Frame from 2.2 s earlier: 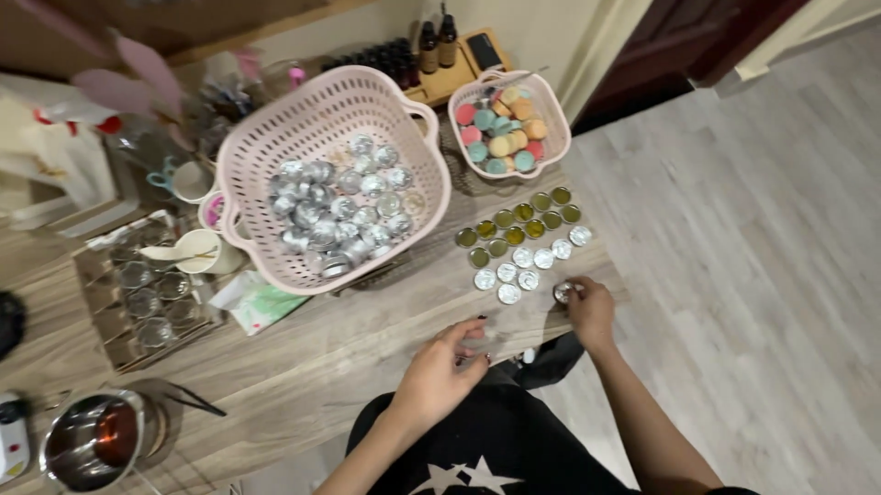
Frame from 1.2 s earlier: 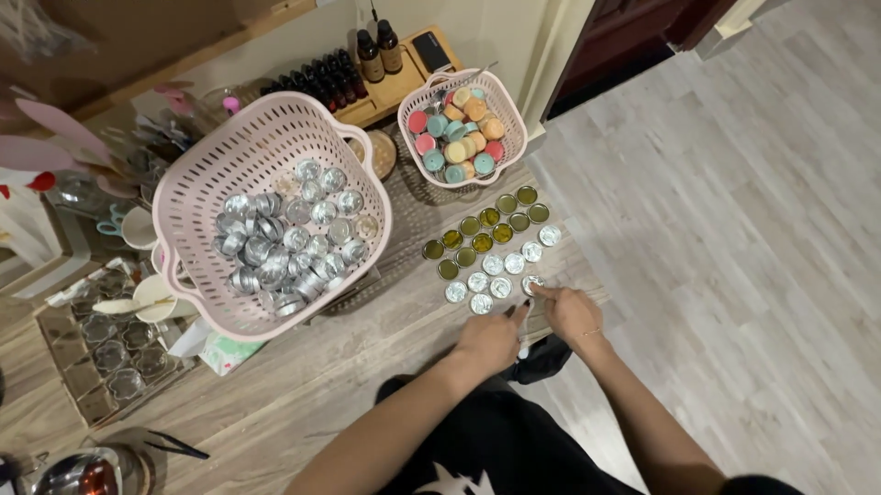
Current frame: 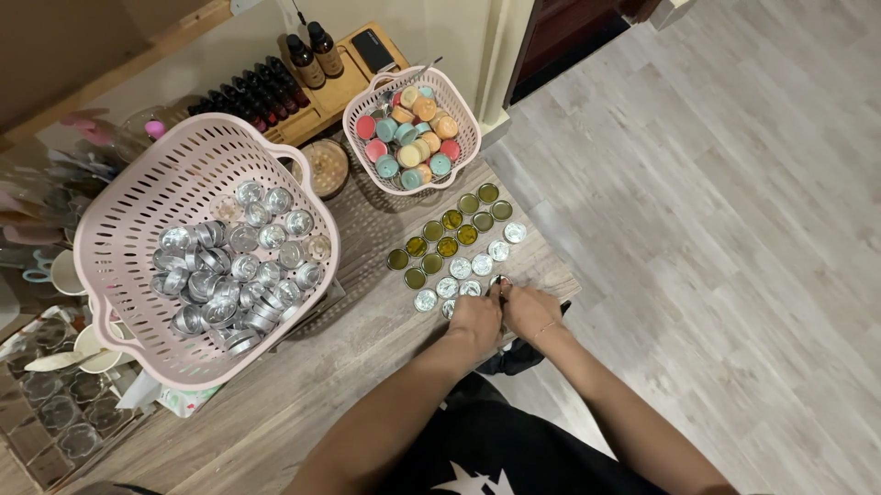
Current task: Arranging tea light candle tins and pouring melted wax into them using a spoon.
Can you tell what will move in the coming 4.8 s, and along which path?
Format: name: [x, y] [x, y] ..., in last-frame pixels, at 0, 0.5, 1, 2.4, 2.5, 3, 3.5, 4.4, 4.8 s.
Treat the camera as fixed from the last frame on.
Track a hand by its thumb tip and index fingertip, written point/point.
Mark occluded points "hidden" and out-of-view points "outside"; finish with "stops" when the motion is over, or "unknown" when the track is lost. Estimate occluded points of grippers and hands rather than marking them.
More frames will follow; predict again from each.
silver tea light tin: [500, 285] [499, 281] [488, 289] [503, 287] [503, 285] [490, 286] [482, 288] hidden hidden
silver tea light tin: hidden hidden hidden hidden hidden hidden hidden [182, 323] [188, 396]
silver tea light tin: hidden hidden hidden hidden hidden hidden hidden [168, 332] [154, 421]
left hand: [497, 331]/[493, 284] [494, 320]/[493, 309] [392, 397]/[381, 364] [362, 410]/[354, 398] [361, 411]/[354, 398] [364, 413]/[358, 395] [344, 432]/[340, 411] outside/[178, 481] [189, 450]/[167, 400]
right hand: [508, 301]/[511, 301] [505, 289]/[513, 287] [495, 291]/[494, 284] [510, 280]/[518, 277] [511, 281]/[518, 278] [490, 282]/[507, 282] [497, 274]/[499, 284] [194, 336]/[195, 314] [218, 401]/[211, 374]

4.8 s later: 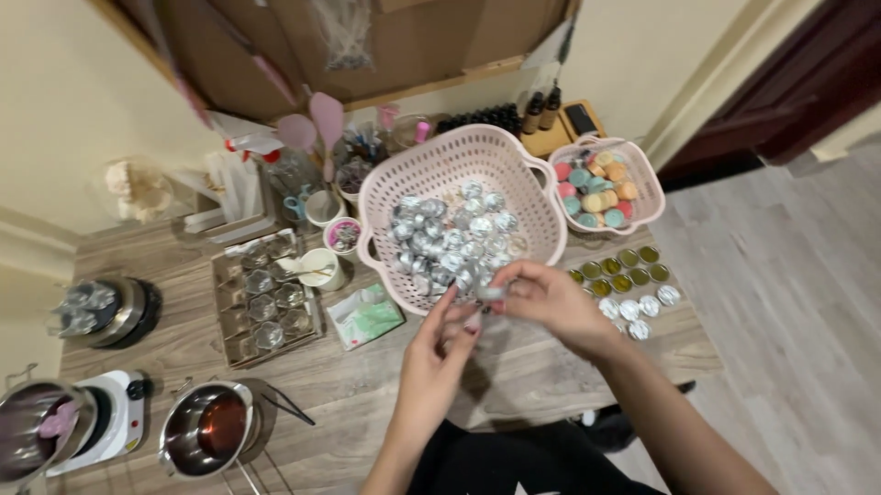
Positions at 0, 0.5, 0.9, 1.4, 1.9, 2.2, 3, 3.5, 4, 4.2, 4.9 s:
silver tea light tin: [490, 292] [592, 327] [611, 353] [667, 318] [677, 315] [677, 315] [677, 315] [677, 315] [677, 315] [677, 315] [664, 318]
silver tea light tin: [490, 292] [591, 328] [606, 357] [606, 378] [642, 360] [660, 353] [684, 308] stops
left hand: [471, 332]/[459, 294] [587, 355]/[574, 309] [603, 374]/[586, 349] [600, 401]/[591, 379] [637, 383]/[626, 356] [639, 380]/[619, 338] [572, 339]/[550, 325] [575, 343]/[552, 329] [579, 349]/[558, 332] stops
right hand: [501, 304]/[492, 287] [590, 337]/[574, 328] [601, 358]/[594, 353] [667, 324]/[670, 320] [634, 360]/[624, 357] [657, 354]/[651, 354] [689, 319]/[695, 320] [600, 341]/[598, 324] [605, 335]/[605, 313] [620, 331]/[621, 309] [646, 325]/[654, 304]

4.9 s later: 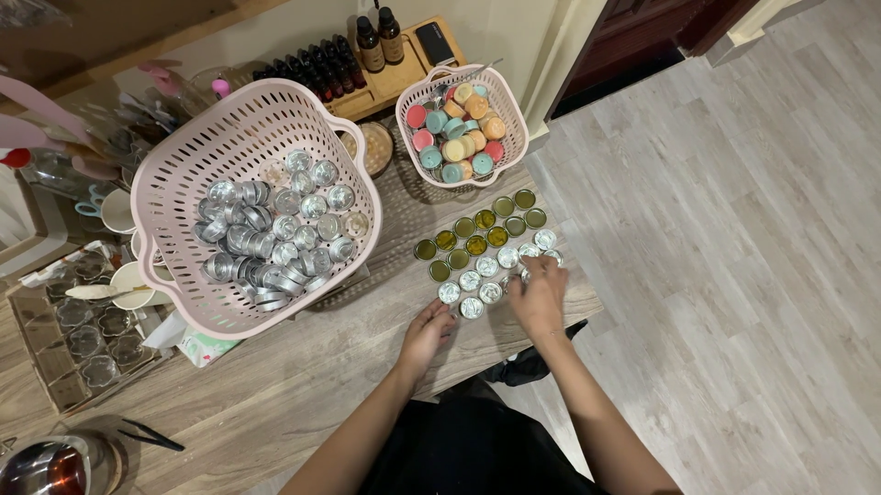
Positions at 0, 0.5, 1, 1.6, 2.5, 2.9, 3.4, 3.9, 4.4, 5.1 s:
silver tea light tin: hidden hidden hidden hidden hidden hidden hidden [273, 217] [247, 254] [445, 335]
left hand: [450, 317]/[440, 299] [450, 319]/[449, 311] [464, 314]/[467, 311] [385, 376]/[395, 363] [384, 370]/[391, 359] [396, 377]/[402, 364] [388, 377]/[393, 365] [321, 397]/[324, 379] [310, 390]/[316, 371] [370, 389]/[373, 371]
right hand: [516, 283]/[524, 258] [543, 294]/[545, 291] [543, 290]/[542, 285] [561, 267]/[576, 268] [552, 268]/[564, 252] [547, 267]/[556, 248] [552, 226]/[573, 209] [316, 244]/[301, 217] [301, 264]/[289, 204] [466, 330]/[464, 325]

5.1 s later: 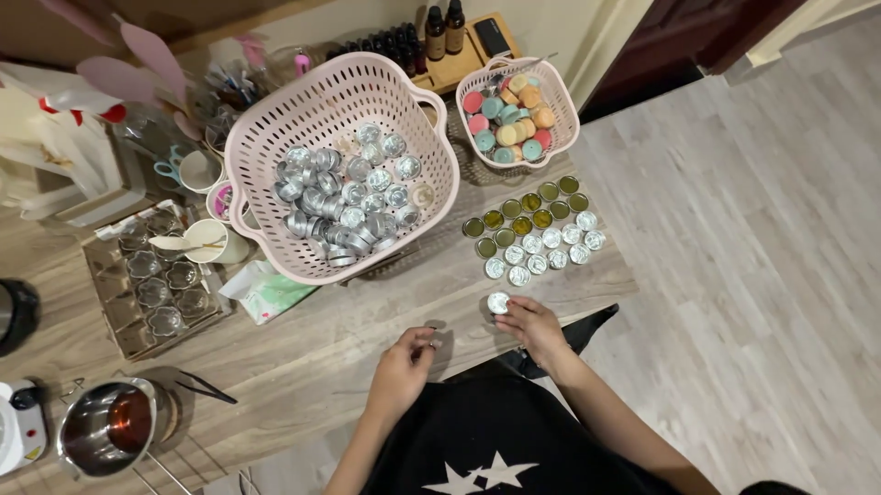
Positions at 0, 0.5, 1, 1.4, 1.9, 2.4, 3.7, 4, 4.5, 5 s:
silver tea light tin: [498, 302] [499, 291] [517, 279] stops
steel melting pot with amber wax: [106, 428] [106, 428] [106, 428] [106, 428] [141, 399] [114, 417] [98, 396] [194, 372] [414, 292] [565, 242]
small metal spoon: hidden hidden hidden hidden hidden hidden [222, 259] [382, 265] [618, 280] [657, 253]
left hand: [428, 348]/[429, 333] [444, 350]/[442, 334] [437, 352]/[433, 337] [346, 391]/[344, 372] [216, 452]/[175, 469] [178, 449]/[183, 466] [136, 479]/outside [193, 472]/outside [408, 392]/[386, 419] [557, 317]/[540, 341]
right hand: [511, 305]/[507, 301] [514, 294]/[511, 297] [498, 319]/[486, 321] [412, 344]/[407, 349] [264, 387]/[268, 386] [236, 337]/[250, 339] [260, 235]/[252, 243] [438, 262]/[416, 265] [686, 302]/[655, 298] [736, 261]/[701, 257]

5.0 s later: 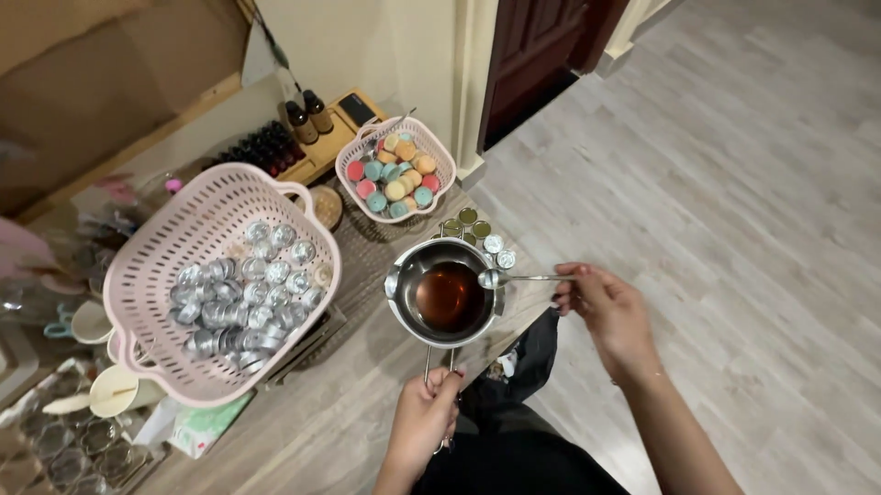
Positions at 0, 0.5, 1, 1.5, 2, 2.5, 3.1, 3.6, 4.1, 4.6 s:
steel melting pot with amber wax: [445, 292] [463, 257] [484, 262] [480, 264] [474, 258] [458, 264] [452, 272] [454, 269] [472, 259] [471, 261]
small metal spoon: [523, 278] [520, 234] [529, 233] [510, 254] [502, 255] [515, 229] [522, 233] [521, 225] [502, 252] [502, 247]
left hand: [459, 367]/[448, 399] [492, 330]/[491, 357] [523, 324]/[529, 351] [508, 328]/[507, 355] [504, 317]/[507, 345] [492, 317]/[497, 343] [487, 326]/[491, 354] [487, 321]/[492, 350] [500, 315]/[501, 339] [500, 314]/[503, 341]
right hand: [585, 266]/[561, 269] [563, 214]/[545, 223] [560, 205]/[545, 218] [528, 230]/[516, 242] [528, 227]/[519, 240] [544, 206]/[534, 218] [548, 214]/[538, 222] [552, 207]/[539, 215] [519, 229]/[508, 240] [527, 223]/[517, 235]

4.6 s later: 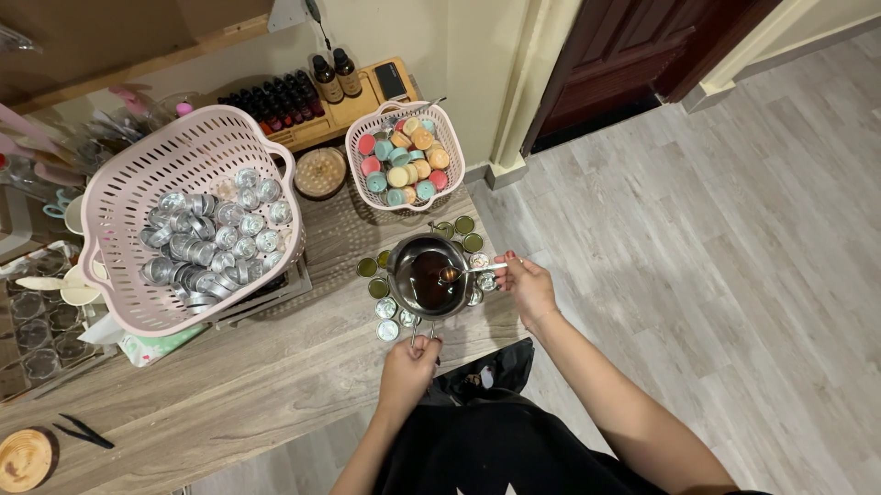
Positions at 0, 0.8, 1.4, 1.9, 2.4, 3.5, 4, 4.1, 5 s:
small metal spoon: [475, 269] [498, 258] [467, 265] [457, 277] [490, 259] [488, 250] [457, 275] [458, 273] [500, 254]
right hand: [509, 253]/[496, 262] [524, 253]/[514, 256] [500, 249]/[486, 254] [489, 261]/[477, 268] [526, 248]/[513, 255] [524, 241]/[510, 246] [485, 260]/[473, 266] [489, 259]/[477, 266] [526, 249]/[516, 251]

